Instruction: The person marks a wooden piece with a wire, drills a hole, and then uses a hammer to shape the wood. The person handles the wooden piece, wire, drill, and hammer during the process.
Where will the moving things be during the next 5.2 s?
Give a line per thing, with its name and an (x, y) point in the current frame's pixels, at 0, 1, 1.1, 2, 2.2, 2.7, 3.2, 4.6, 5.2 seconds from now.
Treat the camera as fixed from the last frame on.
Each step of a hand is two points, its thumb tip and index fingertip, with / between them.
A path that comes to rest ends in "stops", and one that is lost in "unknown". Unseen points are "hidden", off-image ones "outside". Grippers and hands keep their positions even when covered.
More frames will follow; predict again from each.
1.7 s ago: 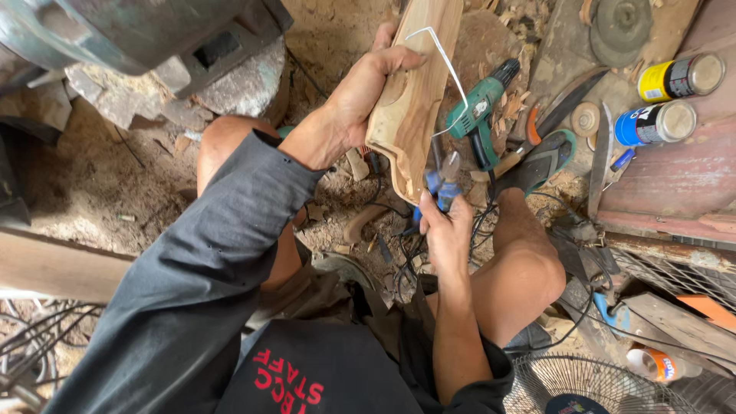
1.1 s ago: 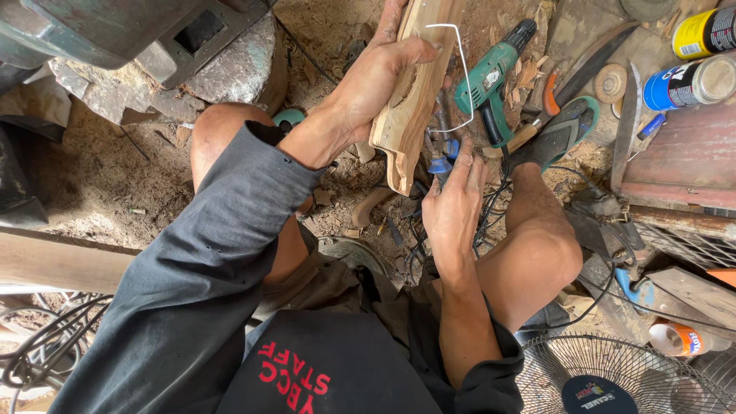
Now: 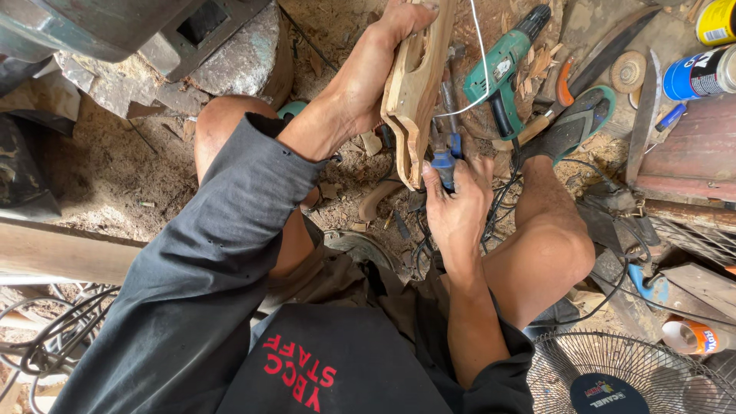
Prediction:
carved wooden sheath piece: (416, 71) (414, 81) (406, 85) (381, 86) (370, 113) (451, 93) (421, 86) (405, 36) (485, 33)
bent white wire: (482, 52) (476, 68) (466, 68) hidden hidden hidden hidden hidden hidden
blue-handled pliers: (445, 155) (435, 157) (425, 161) (400, 178) (393, 225) stops
left hand: (420, 19)/(447, 37) (424, 27)/(441, 32) (413, 34)/(428, 27) (379, 12)/(387, 7) (371, 33)/(402, 65) (465, 100)/(431, 59) (454, 38)/(406, 29) (393, 16)/(419, 52) (483, 16)/(493, 37)
right hand: (425, 165)/(441, 164) (420, 170)/(446, 167) (417, 169)/(441, 172) (394, 181)/(427, 145) (390, 153)/(443, 94) (441, 120)/(444, 110) (404, 191)/(406, 150) (596, 102)/(591, 93) (492, 124)/(527, 95)

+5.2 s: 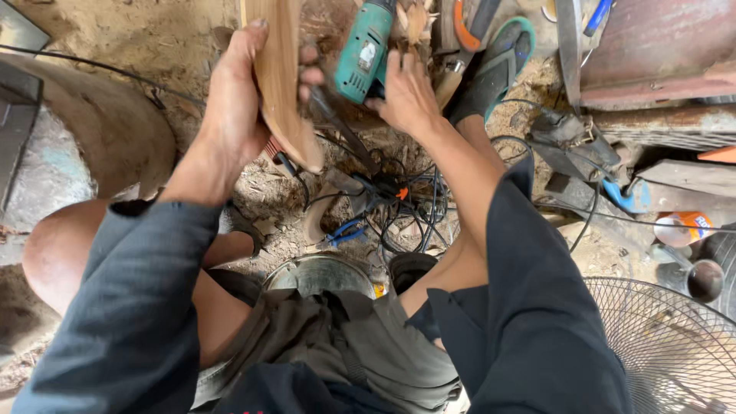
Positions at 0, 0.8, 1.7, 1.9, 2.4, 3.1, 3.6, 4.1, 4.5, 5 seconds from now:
carved wooden sheath piece: (278, 52) outside stops
teal electric drill: (365, 51) (325, 73) (325, 73) (325, 73) (354, 51) (291, 270) (289, 276) (291, 277) (295, 274) (295, 269)
metal drill bit: hidden hidden hidden hidden outside (142, 127) (135, 157) (152, 96) (162, 96) (174, 104)
machete with pale wooden handle: (477, 29) (477, 29) (513, 28) (514, 5) (495, 45) stops
right hand: (376, 112)/(400, 65) (464, 45)/(479, 47) (510, 46)/(520, 37) (485, 38)/(503, 19) (348, 89)/(372, 52) (285, 274)/(295, 260) (280, 280)/(292, 266) (276, 287)/(295, 269) (278, 285)/(301, 256) (283, 276)/(306, 249)

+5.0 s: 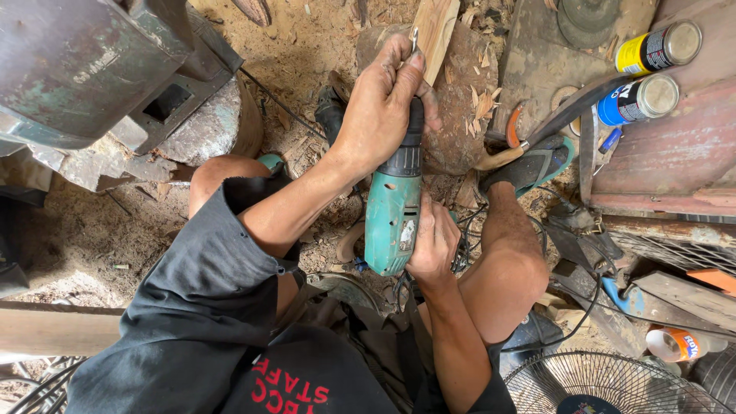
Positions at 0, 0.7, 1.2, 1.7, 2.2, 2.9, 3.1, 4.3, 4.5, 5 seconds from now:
carved wooden sheath piece: (435, 37) (435, 37) (429, 55) outside outside outside outside outside outside (421, 5)
teal electric drill: (393, 216) (409, 208) (532, 192) (504, 215) (400, 234) (392, 229) (381, 237) (376, 238) (378, 234) (429, 221)
metal drill bit: (414, 44) (435, 58) (531, 67) (521, 39) (399, 66) (390, 62) (384, 67) (382, 73) (384, 69) (422, 58)
left hand: (420, 56)/(423, 74) (455, 99)/(445, 92) (415, 109)/(389, 84) outside outside outside outside outside outside outside
right hand: (386, 216)/(426, 188) (400, 206)/(438, 178) (471, 200)/(504, 185) (445, 212)/(474, 196) (426, 235)/(433, 210) (416, 232)/(430, 201) (398, 237)/(427, 204) (397, 236)/(426, 203) (403, 235)/(427, 203) (406, 227)/(421, 208)

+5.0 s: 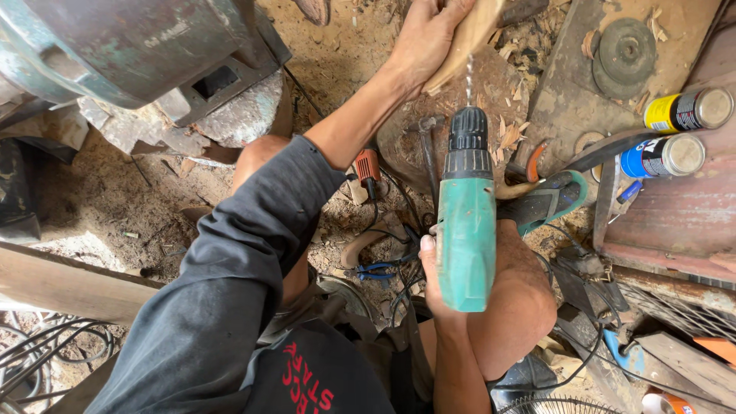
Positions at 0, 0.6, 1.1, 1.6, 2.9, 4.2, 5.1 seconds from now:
carved wooden sheath piece: (471, 32) (470, 71) (455, 77) (469, 72) (484, 84) stops
teal electric drill: (467, 230) (503, 225) (494, 231) (481, 230) (489, 236) (490, 239) (484, 236)
metal drill bit: (469, 80) (484, 106) (471, 121) (458, 112) (477, 130) stops
left hand: outside/(476, 16) (470, 66)/(464, 66) (439, 87)/(442, 91) (445, 63)/(449, 91) (467, 96)/(470, 105) (464, 80)/(468, 98) (468, 93)/(469, 105)
right hand: (426, 238)/(444, 222) (456, 242)/(476, 225) (452, 249)/(467, 231) (443, 252)/(456, 235) (449, 251)/(463, 236) (449, 253)/(461, 240) (447, 254)/(459, 241)

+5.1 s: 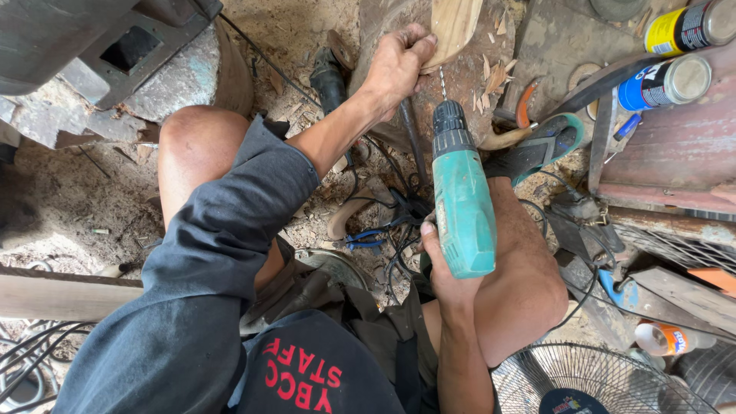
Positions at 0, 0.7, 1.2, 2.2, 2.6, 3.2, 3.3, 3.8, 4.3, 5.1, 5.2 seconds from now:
carved wooden sheath piece: (454, 23) (455, 29) (453, 31) (459, 35) (460, 36) (457, 39) (460, 39) (456, 42) (457, 42) (452, 45) (452, 45)
left hand: (434, 42)/(437, 55) (433, 48)/(444, 56) (438, 47)/(445, 56) (441, 44)/(445, 48) (440, 44)/(443, 52) (438, 46)/(440, 52) (438, 46)/(438, 52) (434, 52)/(435, 55) stops

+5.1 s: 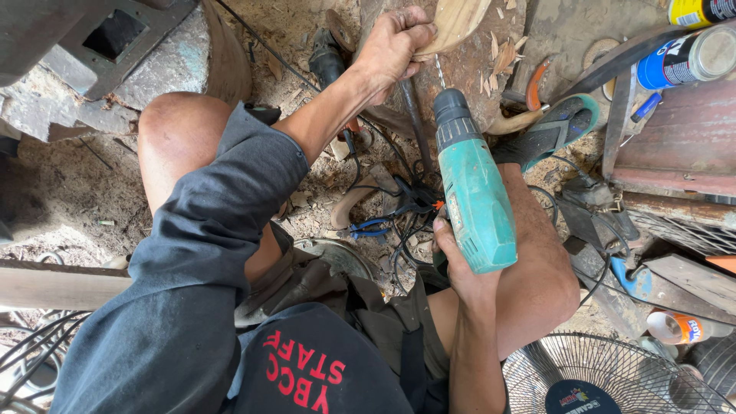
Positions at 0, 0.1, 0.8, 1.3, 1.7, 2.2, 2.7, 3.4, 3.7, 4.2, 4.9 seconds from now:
left hand: (433, 31)/(436, 35) (434, 30)/(437, 34) (430, 32)/(429, 43) (425, 35)/(426, 46) (427, 33)/(427, 45) (426, 31)/(430, 45) (427, 29)/(436, 36) (426, 29)/(438, 28) stops

